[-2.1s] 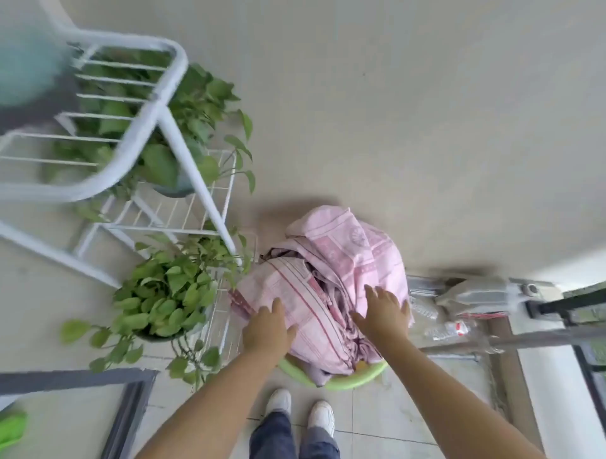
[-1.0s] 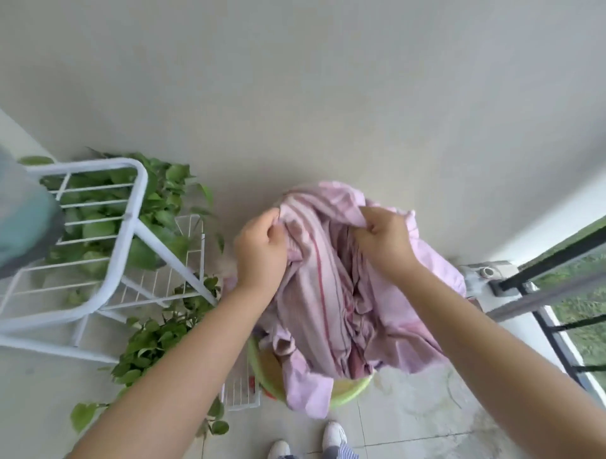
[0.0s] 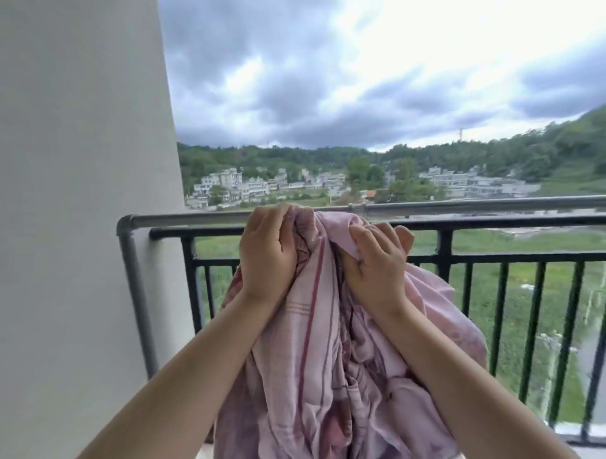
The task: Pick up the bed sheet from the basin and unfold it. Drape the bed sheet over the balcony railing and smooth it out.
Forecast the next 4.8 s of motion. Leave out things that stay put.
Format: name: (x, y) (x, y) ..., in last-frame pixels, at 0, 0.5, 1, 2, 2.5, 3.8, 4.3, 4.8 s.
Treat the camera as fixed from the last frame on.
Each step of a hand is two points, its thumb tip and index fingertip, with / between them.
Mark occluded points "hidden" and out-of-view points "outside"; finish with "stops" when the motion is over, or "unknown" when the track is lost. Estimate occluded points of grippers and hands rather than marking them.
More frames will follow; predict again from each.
pink patterned bed sheet: (336, 355) (427, 403) (368, 370) (248, 264) (256, 282) (209, 347) (206, 427) (212, 394)
left hand: (287, 213)/(288, 213) (354, 260)/(363, 268) (302, 213)/(313, 215) (224, 228)/(211, 219) (199, 223)/(200, 225) (192, 264)/(191, 271) (164, 299)/(163, 308) (227, 331)/(228, 326)
right hand: (347, 240)/(347, 232) (424, 306)/(438, 321) (365, 272)/(356, 280) (266, 178)/(275, 193) (257, 214)/(264, 200) (245, 310)/(233, 290) (248, 427)/(254, 418) (221, 293)/(223, 297)

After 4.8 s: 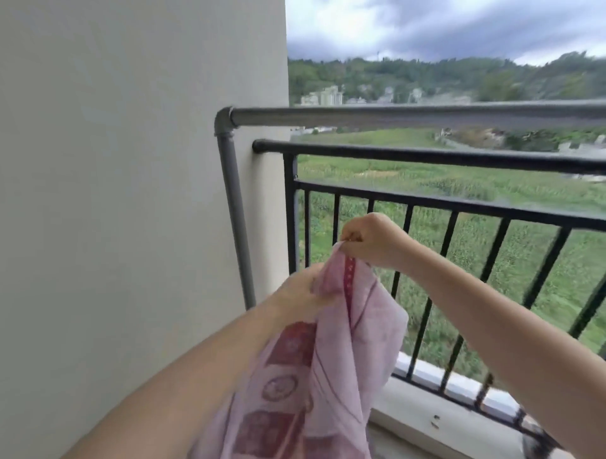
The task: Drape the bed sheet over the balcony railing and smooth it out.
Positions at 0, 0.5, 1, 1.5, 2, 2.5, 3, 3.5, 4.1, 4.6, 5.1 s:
pink patterned bed sheet: (317, 374) (294, 290) (322, 273) (271, 246) (269, 227) (372, 188) (315, 130) (269, 99) (354, 188) (326, 230) (360, 249)
left hand: (342, 292)/(341, 283) (258, 136)/(281, 155) (292, 167)/(289, 148) (270, 99)/(287, 98) (237, 76)/(224, 42) (261, 92)/(261, 102) outside outside (336, 83)/(329, 105) (346, 99)/(354, 105) (377, 113)/(341, 111)
right hand: (340, 239)/(341, 245) (338, 310)/(334, 316) (318, 123)/(321, 142) (291, 219)/(290, 221) (334, 190)/(344, 199) (403, 10)/outside outside outside (412, 123)/(419, 122) (414, 134)/(462, 113) (557, 155)/(535, 184)

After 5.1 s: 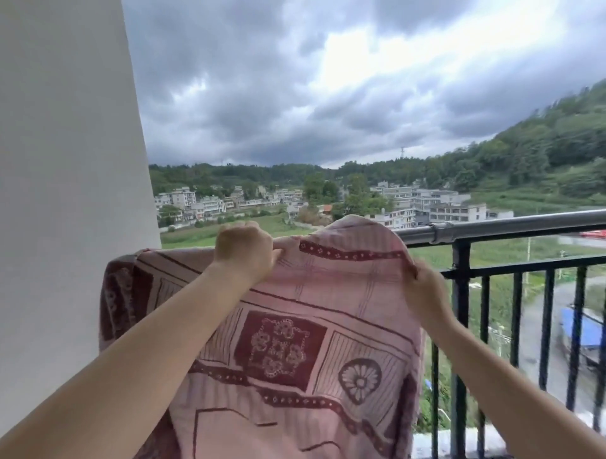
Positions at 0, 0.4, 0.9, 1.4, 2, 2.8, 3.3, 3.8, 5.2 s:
pink patterned bed sheet: (289, 360) (329, 296) (333, 322) (332, 363) (345, 365) (446, 259) (474, 295) (474, 334) (520, 300)
left hand: (285, 247)/(253, 247) (328, 183)/(312, 188) (375, 214)/(364, 214) (399, 236)/(378, 232) (382, 231)/(376, 235) (536, 184)/(492, 177) (530, 193)/(522, 208) (541, 218)/(517, 213) outside
right hand: (400, 261)/(398, 282) (410, 133)/(404, 134) (412, 196)/(413, 201) (446, 312)/(429, 306) (489, 316)/(493, 329) (530, 112)/(523, 107) (556, 186)/(545, 191) (599, 275)/(585, 273) outside

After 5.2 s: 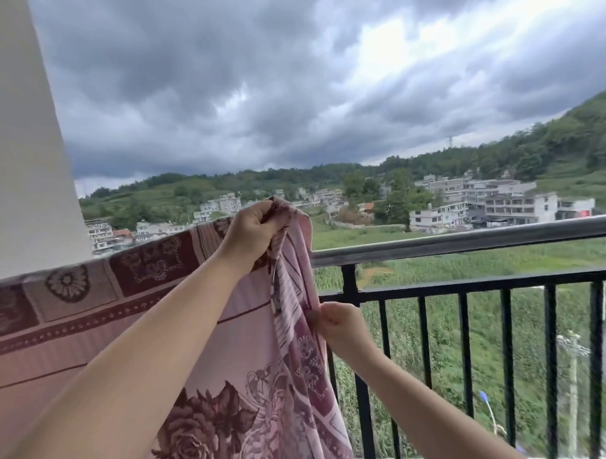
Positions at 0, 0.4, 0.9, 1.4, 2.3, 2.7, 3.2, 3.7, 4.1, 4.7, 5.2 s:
pink patterned bed sheet: (218, 355) (272, 322) (326, 277) (343, 335) (436, 329) (473, 258) (570, 297) (568, 340) (596, 329) outside outside
left hand: (285, 212)/(295, 217) (288, 187)/(296, 205) (313, 221)/(299, 230) (388, 223)/(382, 227) (424, 214)/(416, 214) (439, 153)/(426, 158) (592, 202)/(564, 215) (581, 229)/(555, 208) (583, 225)/(554, 204) (603, 175)/(585, 191) outside
right hand: (306, 312)/(311, 334) (394, 161)/(405, 180) (384, 165)/(392, 168) (399, 214)/(401, 214) (573, 169)/(582, 180) (563, 98)/(555, 96) (553, 176)/(548, 183) outside outside outside outside

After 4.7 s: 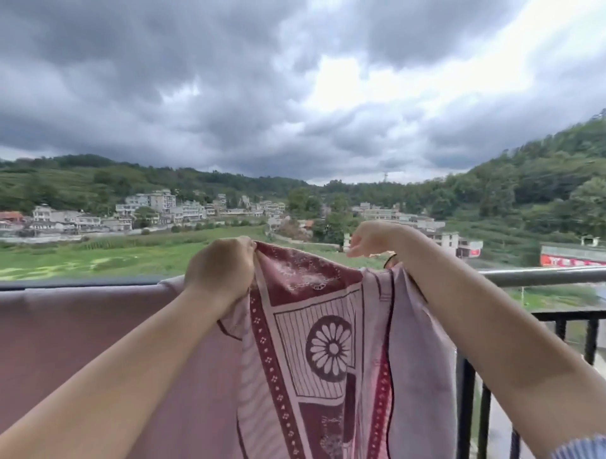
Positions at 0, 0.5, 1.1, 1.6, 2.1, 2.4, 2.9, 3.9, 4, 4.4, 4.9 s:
pink patterned bed sheet: (246, 369) (271, 408) (385, 361) (416, 385) (435, 388) (482, 359) (526, 340) (576, 366) (592, 367) outside outside
left hand: (245, 235)/(245, 249) (332, 294)/(324, 264) (427, 262)/(408, 233) (472, 266)/(420, 267) (488, 284)/(452, 285) (505, 272)/(473, 260) (539, 243)/(524, 254) (603, 261)/(563, 270) outside/(580, 269) outside outside
right hand: (346, 254)/(355, 261) (375, 331)/(423, 282) (485, 214)/(463, 208) (493, 235)/(489, 236) (559, 297)/(557, 304) outside/(598, 232) outside outside outside outside outside

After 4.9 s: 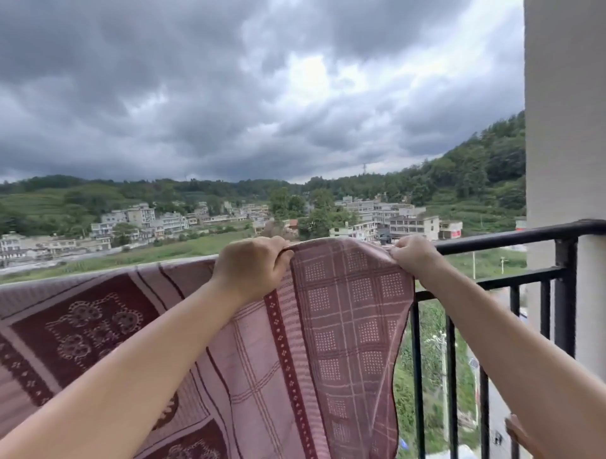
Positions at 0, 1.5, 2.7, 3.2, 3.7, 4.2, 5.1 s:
pink patterned bed sheet: (227, 360) outside hidden hidden outside hidden hidden
right hand: (389, 249)/(391, 263) outside unknown

